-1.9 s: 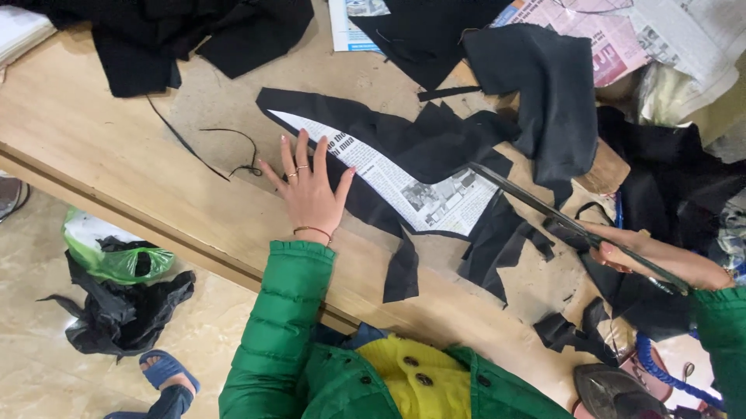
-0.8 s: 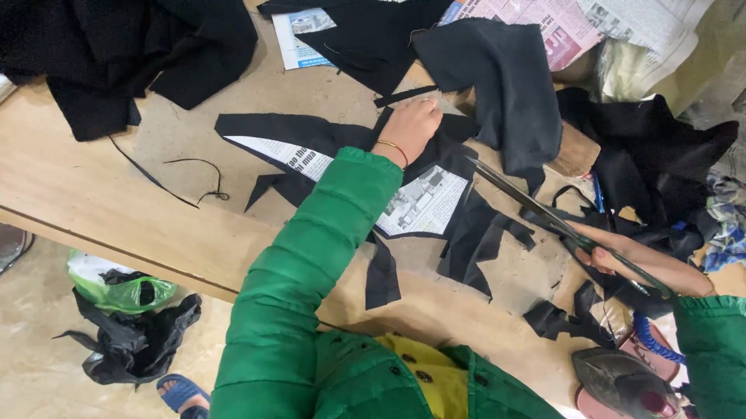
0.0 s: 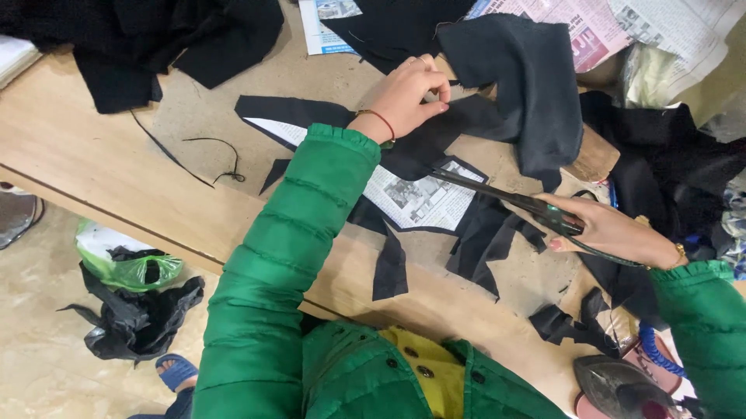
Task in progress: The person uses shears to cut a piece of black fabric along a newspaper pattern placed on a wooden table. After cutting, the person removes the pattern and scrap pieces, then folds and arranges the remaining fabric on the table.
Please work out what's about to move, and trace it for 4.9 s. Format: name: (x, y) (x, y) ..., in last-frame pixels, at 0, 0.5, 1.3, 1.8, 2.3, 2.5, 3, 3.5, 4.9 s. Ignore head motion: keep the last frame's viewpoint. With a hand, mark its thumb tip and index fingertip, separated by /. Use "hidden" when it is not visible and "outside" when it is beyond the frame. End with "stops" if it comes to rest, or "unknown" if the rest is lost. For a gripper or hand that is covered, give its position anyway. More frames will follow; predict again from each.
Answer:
large green-handled shears: (542, 211) (568, 210) (543, 190) (535, 174) (530, 146) (528, 148) (530, 145) (532, 153) (482, 208)
long curved black fabric offcut: (449, 120) (427, 99) (423, 109) (414, 109) stops
left hand: (446, 105)/(439, 106) (447, 144)/(436, 149) (428, 144)/(426, 148) (419, 148)/(418, 139) (409, 237)/(401, 202) stops
right hand: (547, 245)/(530, 198) (575, 245)/(558, 201) (560, 234)/(547, 181) (561, 213)/(539, 160) (552, 165)/(520, 140) (546, 163)/(519, 144) (548, 160)/(522, 139) (548, 171)/(522, 155) (494, 228)/(485, 208)

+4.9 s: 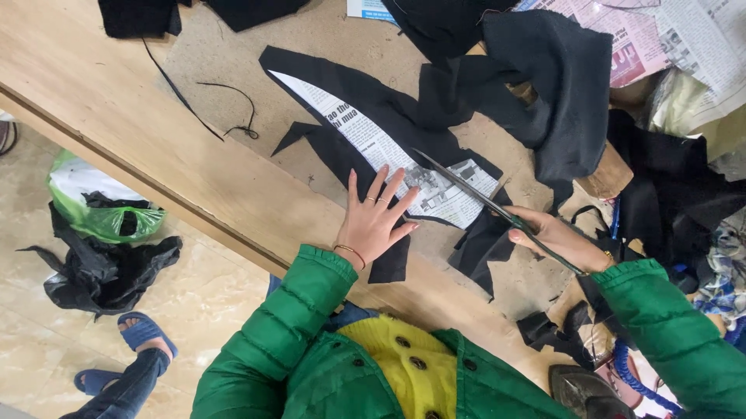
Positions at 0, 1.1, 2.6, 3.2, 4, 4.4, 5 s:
large green-handled shears: (495, 208) (468, 192) (417, 139) (401, 122) (387, 99) (377, 90) (382, 73)
long curved black fabric offcut: (443, 99) (443, 99) (443, 99) (443, 99) (443, 99) (443, 99) (418, 128)
right hand: (506, 230)/(498, 209) (474, 203)/(467, 205) (413, 154)/(415, 150) (398, 141)/(406, 132) (375, 120)/(386, 104) (372, 117)/(385, 100) (367, 104)/(386, 76)

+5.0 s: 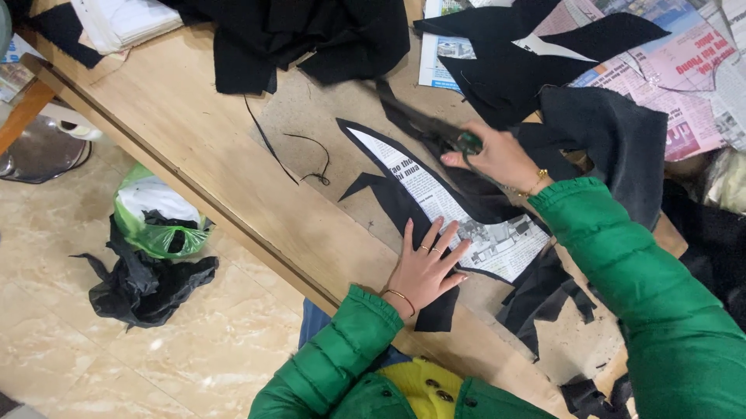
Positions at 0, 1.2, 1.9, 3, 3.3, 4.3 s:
large green-handled shears: (449, 135) (447, 109) stops
long curved black fabric offcut: (478, 186) (484, 169) (565, 165) stops
narrow black fabric strip: (397, 208) (411, 236) (371, 249) (386, 247) (496, 238) (616, 210)
left hand: (467, 272)/(471, 241) (437, 274)/(430, 271) (341, 300)/(342, 299) (428, 324)/(435, 322) (429, 279)/(440, 267) (467, 271)/(479, 249)
right hand: (435, 162)/(451, 136) (506, 177)/(502, 172) (645, 260)/(638, 249) (391, 304)/(410, 271) (533, 233)/(541, 225) (533, 227)/(542, 217)

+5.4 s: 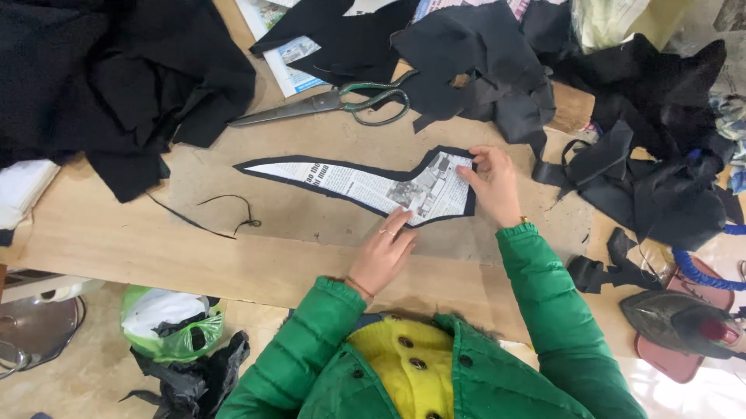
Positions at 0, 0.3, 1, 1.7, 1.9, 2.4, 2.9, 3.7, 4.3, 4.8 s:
curved newspaper pattern: (371, 186) (371, 185) (365, 185) (364, 181) (408, 100) outside outside stops
pointed black fabric piece: (373, 187) (371, 188) (347, 183) (347, 183) (347, 183) (347, 183) (347, 183) (347, 181) (327, 168) outside
left hand: (415, 240)/(417, 231) (369, 255)/(370, 248) (284, 237)/(282, 233) (290, 225)/(287, 221) (288, 224)/(287, 219) (277, 219)/(275, 213) (253, 207)/(242, 197) (260, 226)/(252, 215) (238, 227)/(229, 219) (220, 234)/(213, 225)
right hand: (459, 168)/(472, 153) (455, 165)/(470, 148) (364, 195)/(364, 172) (371, 181)/(379, 176) (420, 102)/(427, 105) outside (484, 184)/(500, 169) (425, 183)/(431, 167) (367, 141)/(381, 142) outside

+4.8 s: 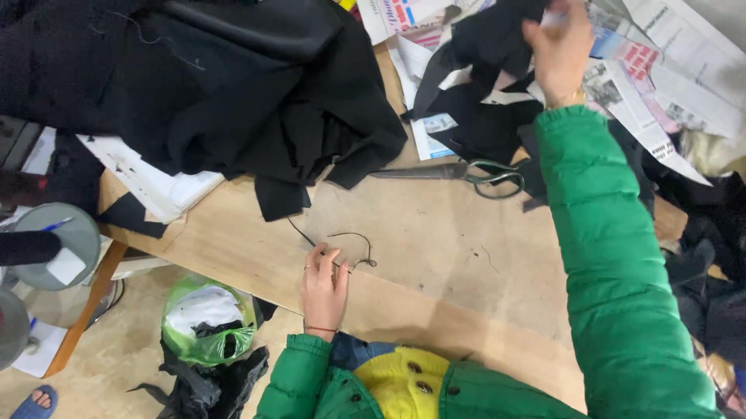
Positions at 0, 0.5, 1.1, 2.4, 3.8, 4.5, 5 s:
pointed black fabric piece: (484, 41) (455, 70) stops
large black fabric remnant: (321, 116) (321, 116) (326, 205) (362, 214) (362, 220) stops
left hand: (343, 265)/(339, 255) (220, 151)/(152, 132) (417, 312)/(421, 308) (446, 286)/(453, 273) (353, 260)/(360, 248) (320, 268)/(290, 253) (296, 269)/(282, 258)
right hand: (528, 25)/(549, 9) (455, 168)/(469, 141) (448, 232)/(432, 217) (470, 252)/(475, 237) (337, 150)/(321, 112) (331, 109)/(322, 76) (326, 66)/(316, 56)

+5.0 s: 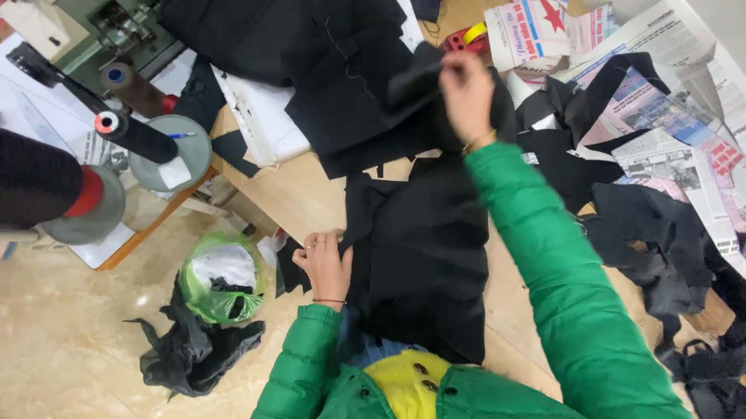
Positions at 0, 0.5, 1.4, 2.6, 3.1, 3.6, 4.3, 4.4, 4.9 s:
large black fabric remnant: (414, 227) (441, 209) (465, 192) (436, 201) (437, 192) (419, 194) (467, 226) (504, 231) (440, 187)
left hand: (349, 244)/(340, 230) (359, 258)/(366, 244) (410, 283)/(412, 261) (312, 178)/(292, 150) (437, 260)/(434, 232) (435, 254)/(428, 253) (351, 227)/(351, 230) (359, 198)/(359, 203) (380, 149)/(380, 133)

